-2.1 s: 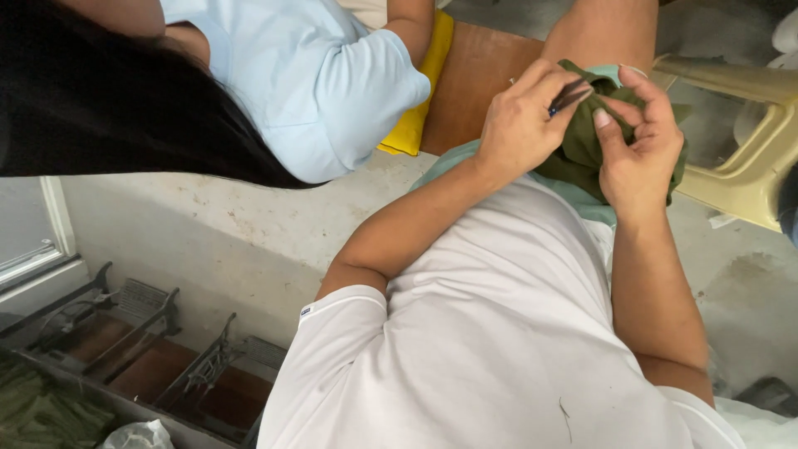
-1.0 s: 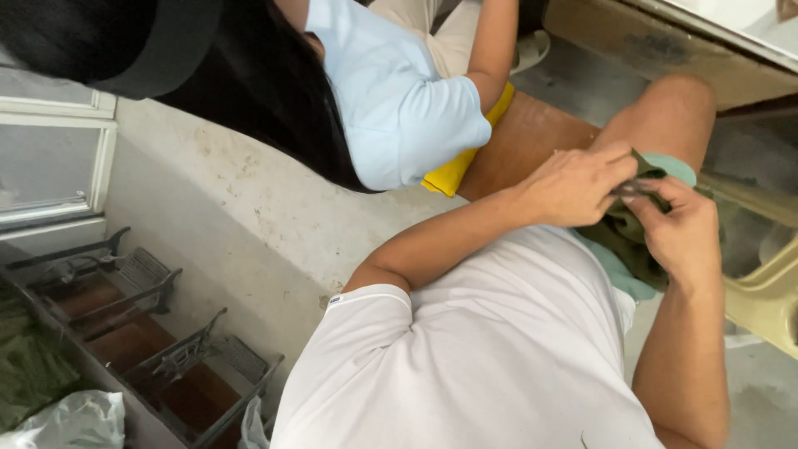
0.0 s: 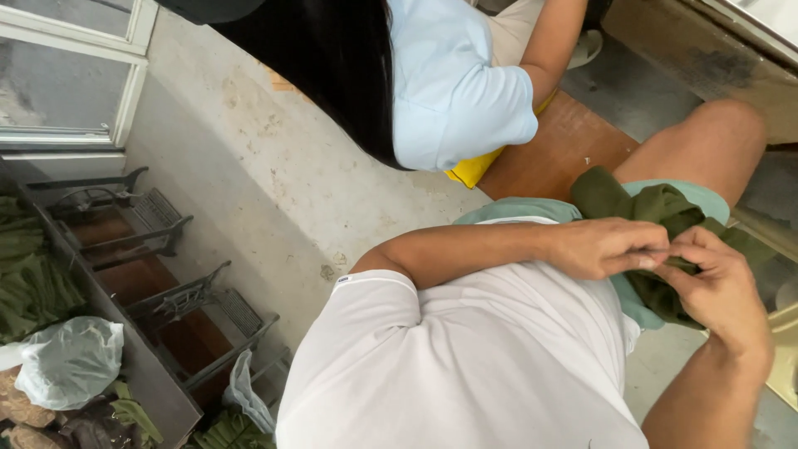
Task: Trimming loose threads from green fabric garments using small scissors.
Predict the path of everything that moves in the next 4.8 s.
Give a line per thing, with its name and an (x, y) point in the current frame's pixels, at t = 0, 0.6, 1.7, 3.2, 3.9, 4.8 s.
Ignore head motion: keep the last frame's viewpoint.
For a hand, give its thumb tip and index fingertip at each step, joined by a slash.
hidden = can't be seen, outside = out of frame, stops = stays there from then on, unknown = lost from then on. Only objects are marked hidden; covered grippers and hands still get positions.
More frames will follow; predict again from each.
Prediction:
olive green garment: (655, 237) (648, 247) (646, 260) (724, 284) (732, 304) (707, 300)
small thread snips with blue handle: (648, 252) (659, 226) (655, 207) (666, 179) (740, 216) (715, 270)
left hand: (656, 260)/(647, 264) (662, 236)/(652, 239) (668, 218)/(657, 227) (691, 208)/(683, 207) (766, 252)/(755, 251) (711, 282)/(755, 249)
right hand: (656, 265)/(652, 253) (659, 232)/(661, 237) (673, 224)/(671, 220) outside outside (772, 275)/(760, 259)

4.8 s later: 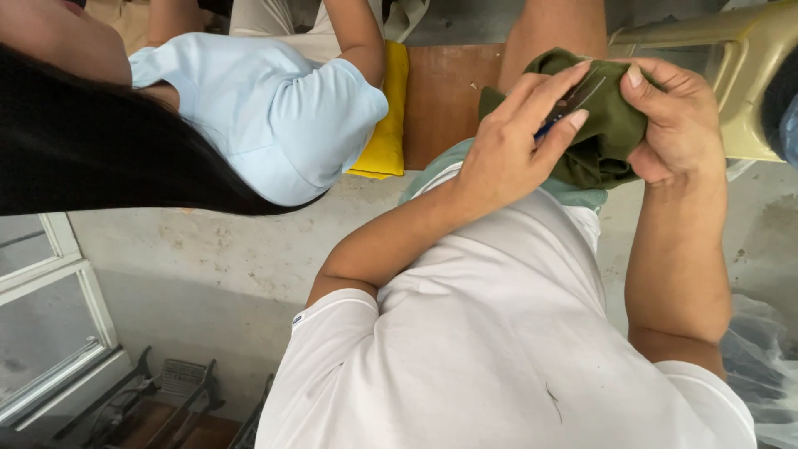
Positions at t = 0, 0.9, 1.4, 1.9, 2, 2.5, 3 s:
olive green garment: (598, 131) (589, 152) (603, 194) (649, 196) (663, 175) (607, 177) (528, 262)
small thread snips with blue handle: (569, 105) (580, 124) (602, 151) (649, 144) (630, 131) (599, 154) (481, 277)
left hand: (574, 117)/(581, 66) (577, 150)/(584, 98) (596, 173)/(610, 122) (669, 154)/(693, 96) (657, 143)/(672, 87) (596, 138)/(629, 117) (466, 273)/(466, 270)
right hand: (623, 74)/(610, 67) (618, 111)/(605, 92) (642, 147)/(629, 123) (717, 159)/(687, 151) (743, 160)/(706, 141) (657, 141)/(626, 109) (511, 233)/(494, 220)

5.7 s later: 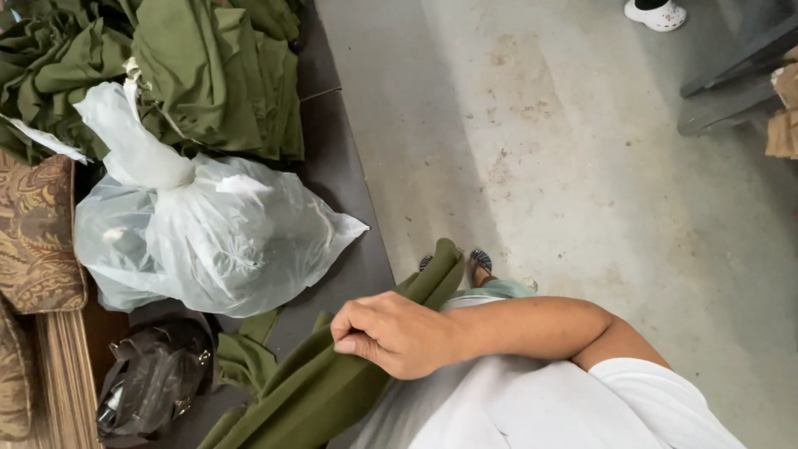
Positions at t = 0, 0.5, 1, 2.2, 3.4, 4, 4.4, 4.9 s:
olive green garment: (324, 380) (315, 412) (400, 429) (409, 327) (413, 334) (423, 311) (390, 313) (389, 314)
small thread snips with blue handle: hidden hidden hidden (372, 300) (393, 298) (402, 297) (429, 289) (434, 288)
right hand: (342, 342)/(344, 342) (352, 375)/(356, 375) (424, 364)/(423, 350) (419, 286)/(414, 286) (424, 294)/(422, 296) (431, 275)/(426, 268) (444, 271)/(436, 264) (452, 274)/(440, 268)

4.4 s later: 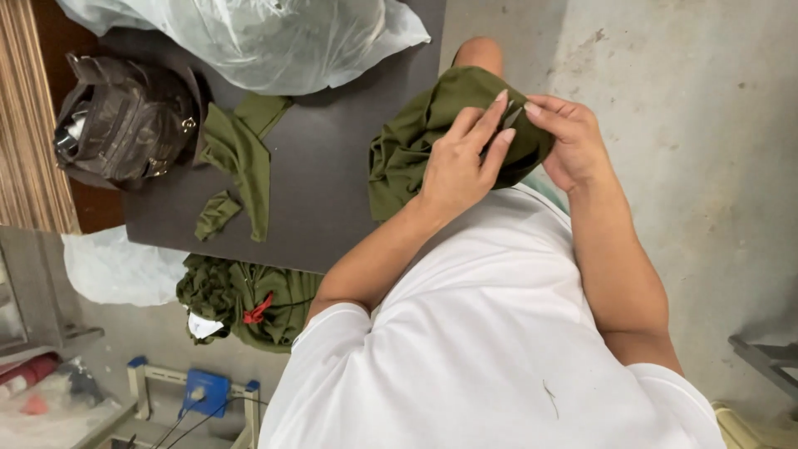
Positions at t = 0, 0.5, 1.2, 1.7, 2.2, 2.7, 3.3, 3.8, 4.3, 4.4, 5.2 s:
olive green garment: (436, 137) (434, 139) (433, 141) (424, 141) (435, 142) (430, 142) (420, 144) stops
small thread snips with blue handle: (505, 122) (509, 126) (509, 119) (490, 114) (482, 130) (469, 124) (482, 129) (484, 134) (494, 137) (495, 133) (491, 129)
left hand: (511, 135)/(507, 97) (512, 138)/(509, 103) (511, 132)/(509, 99) (497, 123)/(500, 88) (490, 135)/(491, 98) (476, 128)/(482, 99) (492, 134)/(485, 97) (492, 144)/(487, 110) (500, 146)/(494, 112) (498, 145)/(492, 111) (494, 140)/(487, 106)
right hand: (528, 111)/(517, 101) (536, 118)/(522, 107) (533, 116)/(517, 105) (516, 108)/(505, 101) (498, 119)/(491, 104) (496, 117)/(488, 104) (503, 109)/(494, 102) (515, 116)/(505, 107) (515, 121)/(505, 111) (514, 120)/(504, 111) (511, 115)/(500, 109)

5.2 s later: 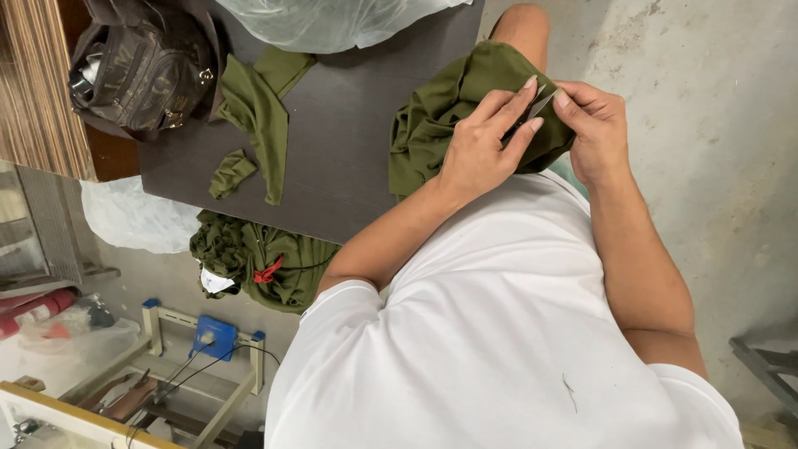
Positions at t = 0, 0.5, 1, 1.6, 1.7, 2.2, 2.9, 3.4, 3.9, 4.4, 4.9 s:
olive green garment: (455, 117) (454, 118) (449, 118) (448, 123) (443, 128) (454, 127) (442, 135) (491, 136) (498, 144) (492, 145) (487, 139)
small thread snips with blue handle: (532, 109) (531, 112) (523, 114) (521, 112) (523, 112) (506, 118) (506, 105) (482, 81) (519, 82) (511, 113) (514, 101)
left hand: (534, 122)/(532, 83) (541, 121)/(535, 81) (535, 125)/(531, 86) (523, 128)/(520, 87) (527, 127)/(528, 84) (512, 121)/(515, 83) (515, 111)/(516, 83) (509, 80)/(514, 56) (534, 86)/(510, 96) (533, 119)/(530, 132) (535, 111)/(534, 131)
right hand: (556, 95)/(544, 87) (554, 96)/(541, 88) (550, 104)/(544, 109) (534, 120)/(545, 90) (532, 113)/(537, 95) (522, 115)/(524, 111) (553, 90)/(553, 95) (555, 93)/(554, 99) (546, 99)/(546, 96) (534, 122)/(534, 123) (541, 121)/(542, 116)

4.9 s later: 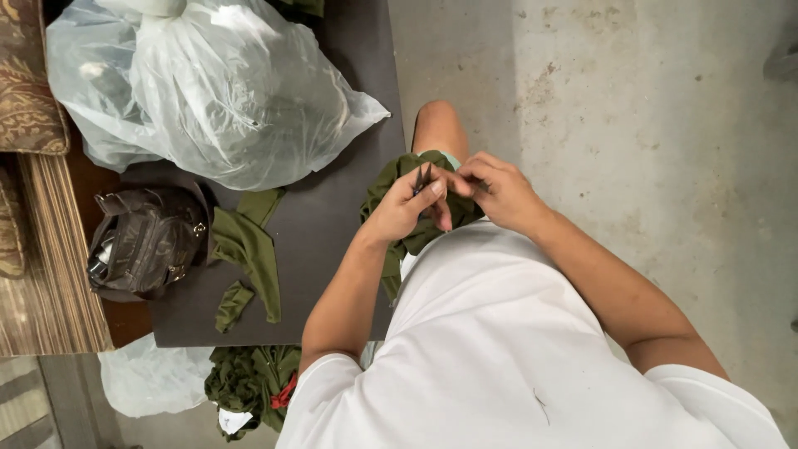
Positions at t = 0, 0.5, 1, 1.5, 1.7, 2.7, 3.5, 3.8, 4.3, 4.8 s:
olive green garment: (418, 212) (428, 213) (431, 218) (435, 220) (439, 215) (431, 226) (418, 216) (423, 209) (418, 221) (431, 215)
small thread snips with blue handle: (421, 180) (404, 195) (404, 197) (400, 186) (391, 188) (397, 185) (365, 183) (375, 181) (387, 181) hidden
left hand: (440, 182)/(446, 196) (418, 186)/(421, 204) (425, 182)/(433, 201) (416, 177)/(422, 195) (407, 175)/(414, 196) (415, 172)/(423, 191) (384, 173)/(386, 187) (386, 174)/(393, 192) (396, 170)/(404, 191) (426, 196)/(422, 200)
right hand: (457, 185)/(456, 182) (452, 192)/(461, 189) (463, 185)/(468, 179) (463, 189)/(456, 185) (482, 177)/(468, 166) (456, 186)/(447, 188) (444, 207)/(449, 203) (453, 197)/(453, 193) (439, 211)/(444, 210) (443, 199)/(453, 203)

